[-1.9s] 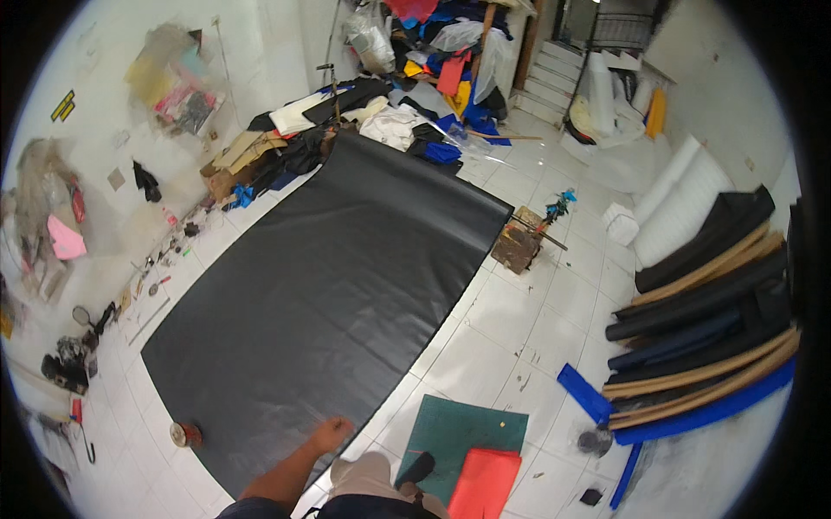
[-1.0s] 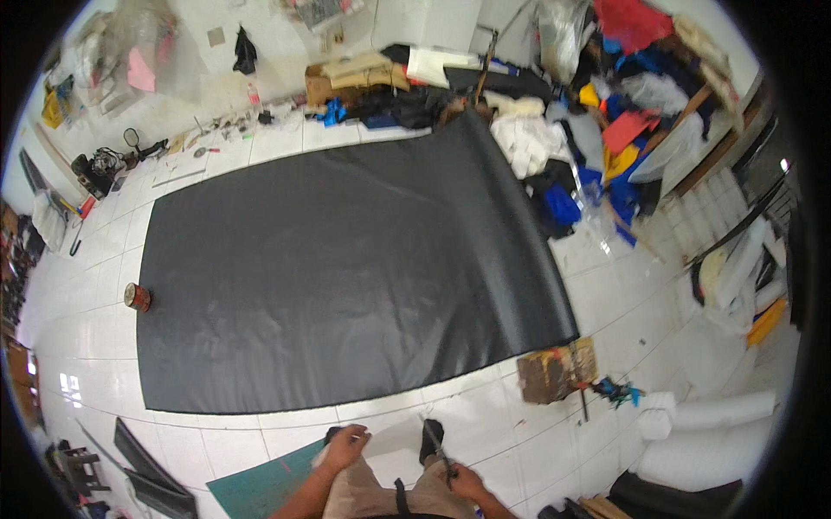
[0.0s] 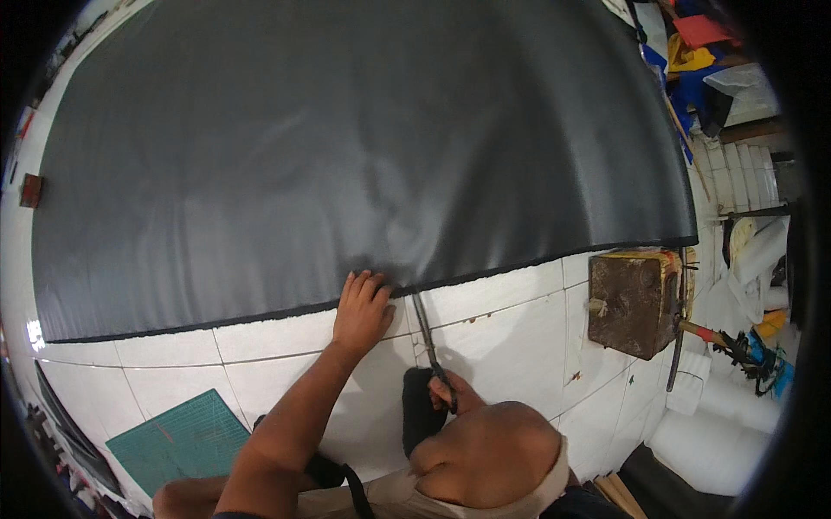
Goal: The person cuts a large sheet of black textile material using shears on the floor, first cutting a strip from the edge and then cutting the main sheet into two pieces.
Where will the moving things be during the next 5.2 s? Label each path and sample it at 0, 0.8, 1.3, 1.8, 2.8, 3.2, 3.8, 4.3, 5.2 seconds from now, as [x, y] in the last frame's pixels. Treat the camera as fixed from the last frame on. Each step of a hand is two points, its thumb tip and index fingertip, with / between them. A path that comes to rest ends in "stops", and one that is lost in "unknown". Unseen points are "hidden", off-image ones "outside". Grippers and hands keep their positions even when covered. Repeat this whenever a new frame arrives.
large metal shears: [432, 357] [408, 336] [406, 335] [403, 314] [394, 264] [382, 236] [377, 211] [381, 201] [368, 100]
left hand: [389, 310]/[388, 288] [388, 296]/[389, 290] [388, 298]/[389, 292] [385, 303]/[385, 292] [384, 328]/[381, 294] [384, 332]/[382, 295] [393, 335]/[384, 291] [408, 333]/[398, 292] [410, 337]/[403, 296]
right hand: [432, 382]/[433, 390] [400, 361]/[410, 371] [397, 360]/[406, 371] [394, 339]/[395, 350] [384, 286]/[395, 304] [377, 254]/[389, 276] [368, 227]/[377, 254] [368, 213]/[381, 241] [353, 104]/[365, 132]

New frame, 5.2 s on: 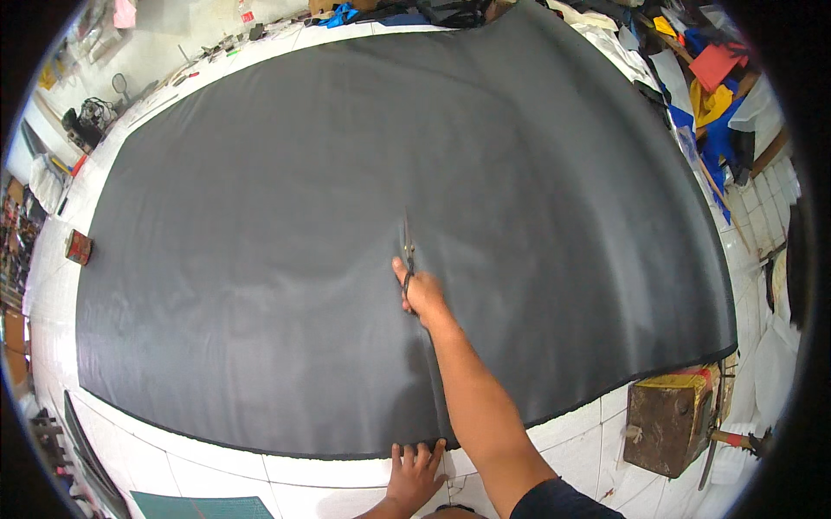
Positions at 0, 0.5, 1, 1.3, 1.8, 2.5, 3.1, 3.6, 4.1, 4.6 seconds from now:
large metal shears: [409, 257] [403, 218] [401, 212] [403, 215] [398, 211] [385, 125] [382, 125] [384, 115] [377, 85] [375, 63]
left hand: [446, 477]/[442, 443] [444, 477]/[442, 443] [401, 293]/[379, 268] [396, 283]/[375, 258] [396, 302]/[375, 276] [400, 312]/[379, 288] [352, 123]/[340, 112] [357, 132]/[343, 120] [357, 136]/[344, 126] [359, 139]/[345, 128]
right hand: [394, 263]/[407, 291] [389, 217]/[401, 243] [387, 219]/[399, 245] [391, 227]/[402, 252] [385, 218]/[397, 245] [375, 129]/[381, 153] [372, 131]/[381, 152] [373, 117]/[382, 136] [371, 87]/[376, 103] [367, 67]/[375, 79]

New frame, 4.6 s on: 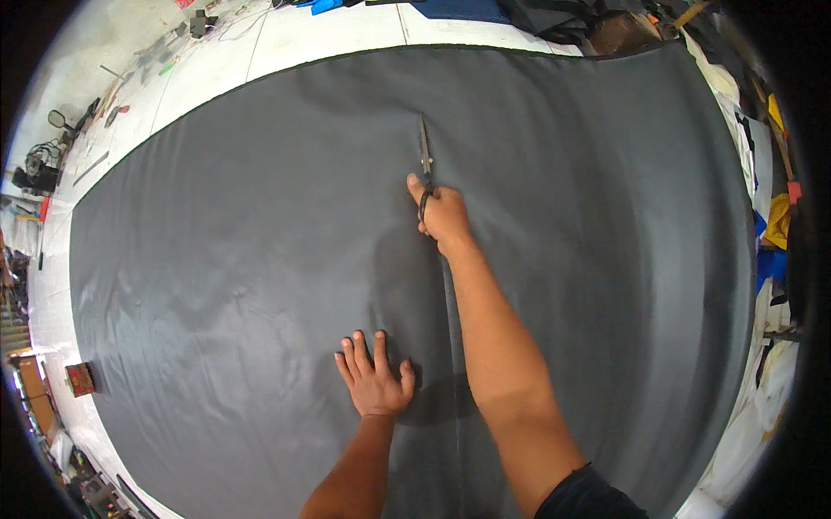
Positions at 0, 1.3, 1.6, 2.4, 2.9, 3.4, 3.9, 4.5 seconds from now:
large metal shears: [427, 169] [538, 473] [522, 454] outside outside outside stops
large black textile sheet on a roll: [519, 266] [519, 266] [519, 266] [519, 266] [519, 266] [519, 266] [608, 466] hidden
left hand: [404, 363]/[378, 335] [405, 361]/[379, 331] [398, 346]/[366, 315] outside outside outside outside unknown
right hand: [410, 174]/[425, 205] [519, 474]/[547, 459] [503, 463]/[533, 453] outside outside outside outside unknown

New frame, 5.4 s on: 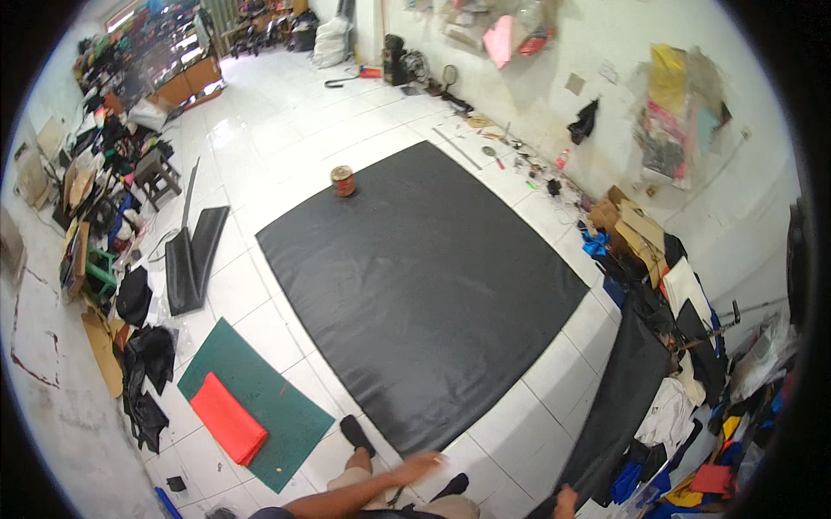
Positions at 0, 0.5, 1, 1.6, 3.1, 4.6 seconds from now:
large black textile sheet on a roll: [623, 396] [604, 379] [537, 349] [433, 227] [376, 89] [370, 210]
left hand: [433, 474]/[437, 465] [159, 415]/[156, 420] [181, 279]/[185, 285] [190, 165]/[189, 165] [361, 103]/[366, 106] [374, 185]/[374, 186]
right hand: [562, 487]/[564, 490] [550, 471]/[557, 479] [481, 377]/[487, 384] [384, 233]/[385, 253] [300, 92]/[293, 96] [283, 221]/[280, 223]

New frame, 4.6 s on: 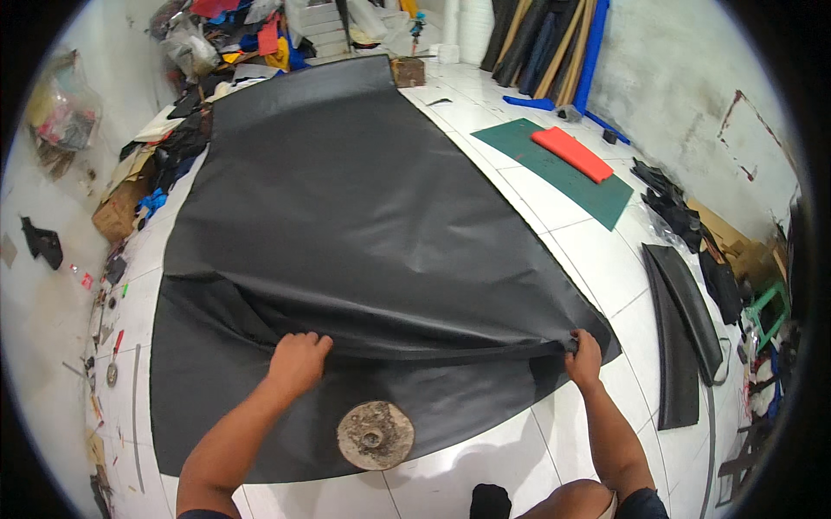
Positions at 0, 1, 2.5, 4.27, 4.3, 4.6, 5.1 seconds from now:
large black textile sheet on a roll: [364, 227] [305, 254] [319, 301] [391, 299] [389, 295] [412, 281] [424, 277]
red tin can: [375, 435] [375, 435] [376, 431] [419, 494] stops
left hand: [321, 356]/[324, 348] [275, 396]/[252, 379] [266, 427]/[284, 430] [256, 460]/[263, 458] stops
right hand: [571, 351]/[576, 337] [581, 355]/[576, 334] [383, 445]/[383, 417] [587, 359]/[597, 358] [585, 356]/[595, 356] [587, 344]/[601, 345] [591, 346]/[597, 349]

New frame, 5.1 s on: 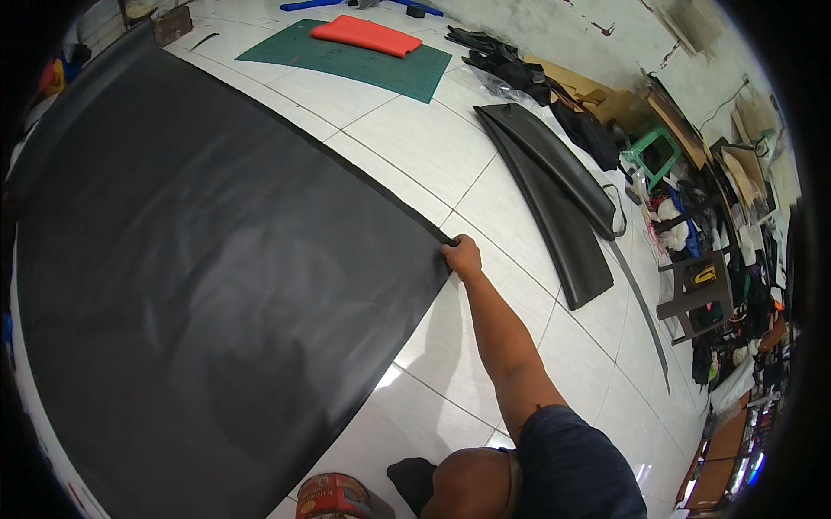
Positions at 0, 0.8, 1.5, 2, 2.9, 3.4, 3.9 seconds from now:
large black textile sheet on a roll: [201, 266] [209, 272] [226, 332] [228, 356] [175, 383] [120, 435] [129, 440]
right hand: [446, 245]/[456, 245] [454, 242]/[462, 244] [466, 241]/[468, 241] [470, 237]/[471, 237] [361, 403]/[343, 386] [378, 386]/[352, 366] [384, 373]/[356, 359]

